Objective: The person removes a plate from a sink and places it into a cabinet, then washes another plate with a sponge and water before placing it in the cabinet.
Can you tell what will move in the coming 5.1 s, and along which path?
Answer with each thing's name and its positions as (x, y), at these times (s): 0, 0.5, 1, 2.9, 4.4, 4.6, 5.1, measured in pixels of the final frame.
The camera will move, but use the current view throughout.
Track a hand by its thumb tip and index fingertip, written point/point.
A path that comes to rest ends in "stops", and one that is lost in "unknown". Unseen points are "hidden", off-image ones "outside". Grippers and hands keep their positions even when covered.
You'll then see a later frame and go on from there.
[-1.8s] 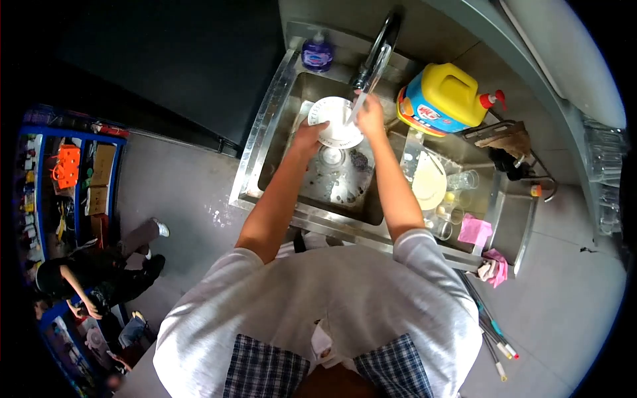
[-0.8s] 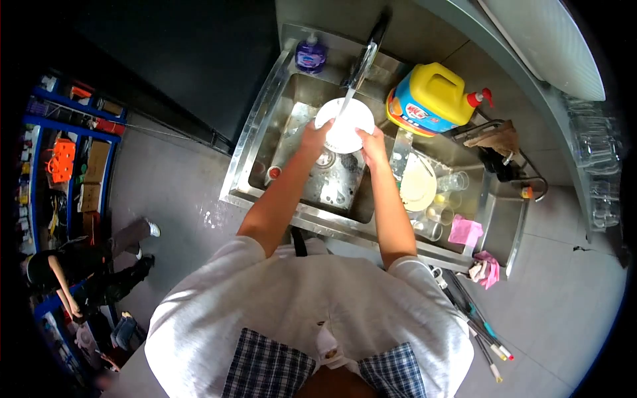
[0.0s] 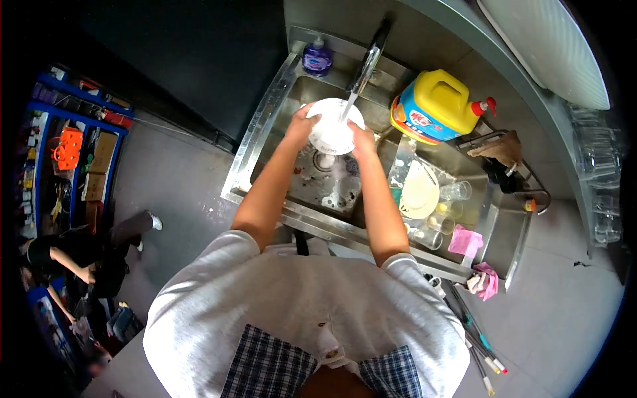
small white plate: (335, 126) (324, 134) (330, 131) (353, 167) (335, 173) (333, 161) (140, 107)
black-framed glass cabinet door: hidden hidden hidden (174, 100) (96, 141) (60, 200) (61, 194)
left hand: (322, 115)/(320, 105) (316, 127)/(317, 130) (324, 114)/(316, 113) (269, 147)/(266, 147) (168, 224)/(159, 219) (144, 251)/(136, 252) (113, 243)/(109, 245)
right hand: (349, 120)/(348, 119) (345, 125)/(344, 112) (344, 128)/(342, 125) (353, 158)/(360, 151) (340, 177)/(348, 171) (331, 166)/(343, 160) (88, 147)/(92, 129)

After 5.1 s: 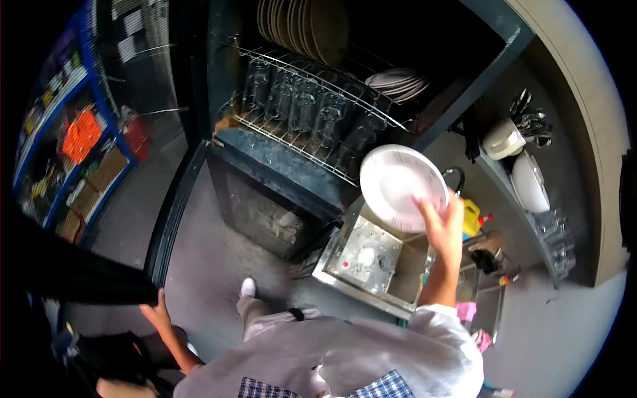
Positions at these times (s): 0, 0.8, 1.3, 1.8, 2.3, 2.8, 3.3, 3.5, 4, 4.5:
small white plate: (402, 187) (399, 79) (397, 83) (392, 78) (386, 80) (405, 86) hidden hidden hidden hidden
black-framed glass cabinet door: (105, 184) (119, 129) (117, 126) (117, 126) (111, 117) (104, 146) (245, 206) (301, 168) (317, 178) (317, 178)
left hand: (160, 290)/(149, 290) (139, 265)/(138, 265) (158, 257)/(151, 246) (145, 268)/(141, 260) (103, 278)/(111, 274) (122, 290)/(128, 281) (311, 284)/(297, 269) (344, 250)/(335, 230) (336, 245)/(333, 227) (313, 284)/(310, 271)
right hand: (418, 197)/(420, 187) (407, 66)/(415, 62) (404, 64)/(414, 58) (398, 62)/(408, 54) (394, 58)/(401, 51) (290, 145)/(292, 143) (406, 273)/(403, 271) (430, 279)/(429, 278) (432, 293)/(429, 296) (425, 292)/(423, 296)

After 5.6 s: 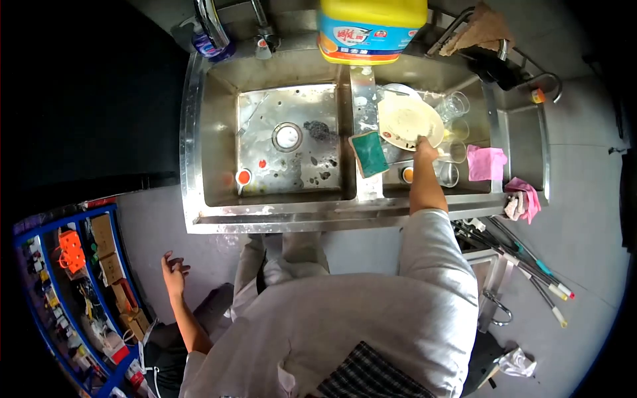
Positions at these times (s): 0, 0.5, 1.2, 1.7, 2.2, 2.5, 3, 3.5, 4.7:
large cream plate with red logo: (410, 122) (439, 129) (429, 121) (257, 145) (245, 141) (262, 134) (269, 136) (270, 127) (245, 128)
left hand: (178, 262)/(172, 251) (194, 229)/(190, 213) (275, 174)/(288, 162) (227, 172)/(231, 150) (230, 162)/(224, 146) (240, 149)/(240, 138) (237, 149)/(246, 142) (231, 140)/(241, 132) (228, 152)/(227, 139)
right hand: (420, 135)/(424, 138) (455, 140)/(461, 141) (477, 151)/(482, 145) (306, 150)/(307, 140) (254, 38)/(260, 36) (257, 83)/(259, 72) (269, 133)/(265, 109) (244, 146)/(234, 125) (297, 129)/(303, 124)

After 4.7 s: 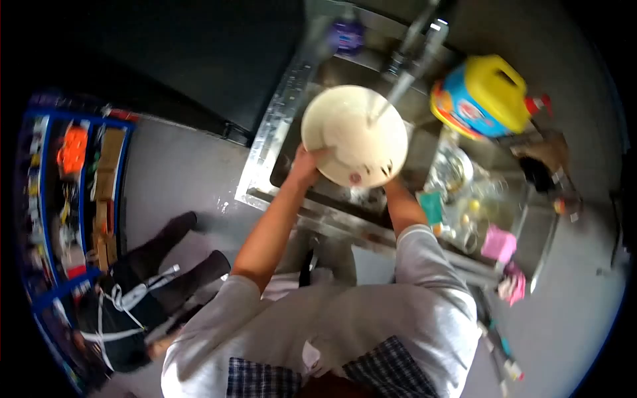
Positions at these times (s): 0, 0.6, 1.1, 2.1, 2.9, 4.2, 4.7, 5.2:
large cream plate with red logo: (354, 136) (357, 153) (363, 155) (365, 151) (348, 137) (348, 146) (350, 145) (365, 152)
steel wool scrubber: hidden (369, 120) (340, 122) (370, 136) (370, 143) (389, 133) (408, 142) hidden
right hand: (373, 150)/(377, 148) (372, 119)/(384, 114) (345, 133)/(349, 125) (368, 151)/(372, 141) (371, 157)/(373, 146) (386, 139)/(397, 129) (400, 71)/(399, 74) (394, 168)/(393, 154)

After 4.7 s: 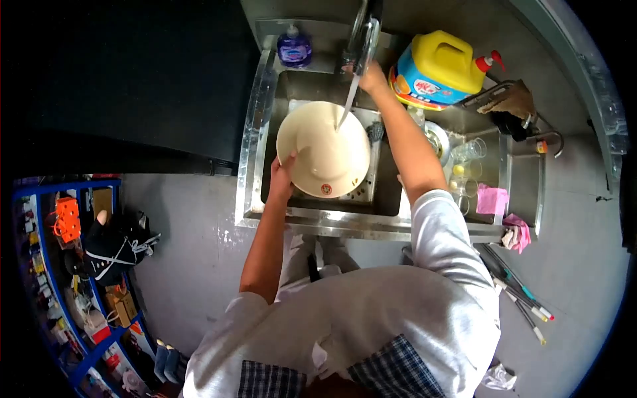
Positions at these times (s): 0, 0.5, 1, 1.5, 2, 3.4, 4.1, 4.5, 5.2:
large cream plate with red logo: (323, 149) (338, 152) (342, 148) (338, 161) (340, 157) (337, 151) (331, 147) (321, 143) (340, 148)
green sponge: (415, 184) (415, 184) (415, 184) (388, 146) (328, 134) (375, 164) (378, 169) (370, 154) (300, 117)
left hand: (294, 155)/(296, 149) (308, 156)/(307, 148) (312, 157)/(316, 149) (308, 166)/(310, 160) (309, 163)/(306, 155) (307, 161)/(301, 149) (302, 160)/(296, 148) (294, 155)/(288, 144) (300, 152)/(300, 143)
right hand: (351, 69)/(351, 72) (368, 159)/(364, 147) (374, 157)/(374, 152) (388, 159)/(391, 140) (339, 154)/(333, 137) (370, 184)/(365, 166) (372, 193)/(364, 178) (365, 174)/(359, 159) (305, 136)/(297, 117)

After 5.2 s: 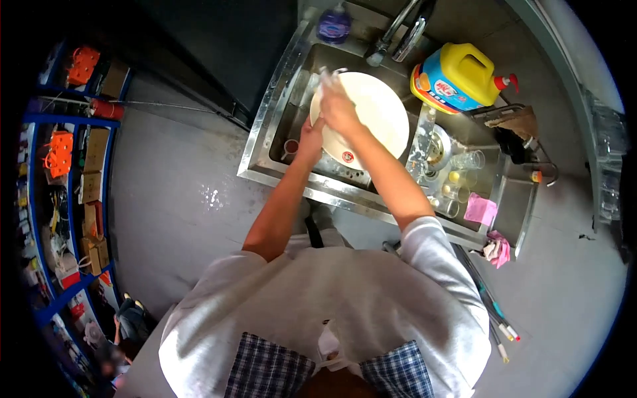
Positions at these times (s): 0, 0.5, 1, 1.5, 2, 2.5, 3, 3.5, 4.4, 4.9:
large cream plate with red logo: (359, 120) (354, 124) (371, 133) (374, 133) (375, 129) (395, 131) (460, 184) (463, 185) (343, 127) (357, 122)
green sponge: (329, 85) (351, 128) (380, 148) (351, 113) (352, 123) (374, 148) (424, 152) (417, 159) stops
left hand: (323, 115)/(322, 108) (313, 115)/(316, 111) (338, 109)/(328, 94) (356, 131)/(363, 112) (363, 142)/(368, 120) (381, 162)/(386, 141) (428, 162)/(428, 143) (406, 132)/(405, 120) (322, 138)/(319, 128) (327, 120)/(325, 122)
right hand: (330, 102)/(328, 83) (353, 140)/(353, 116) (398, 149)/(397, 138) (395, 152)/(395, 143) (397, 148)/(398, 138) (415, 153)/(417, 145) (467, 212)/(472, 204) (471, 213)/(474, 204) (369, 68)/(371, 59) (350, 127)/(349, 106)

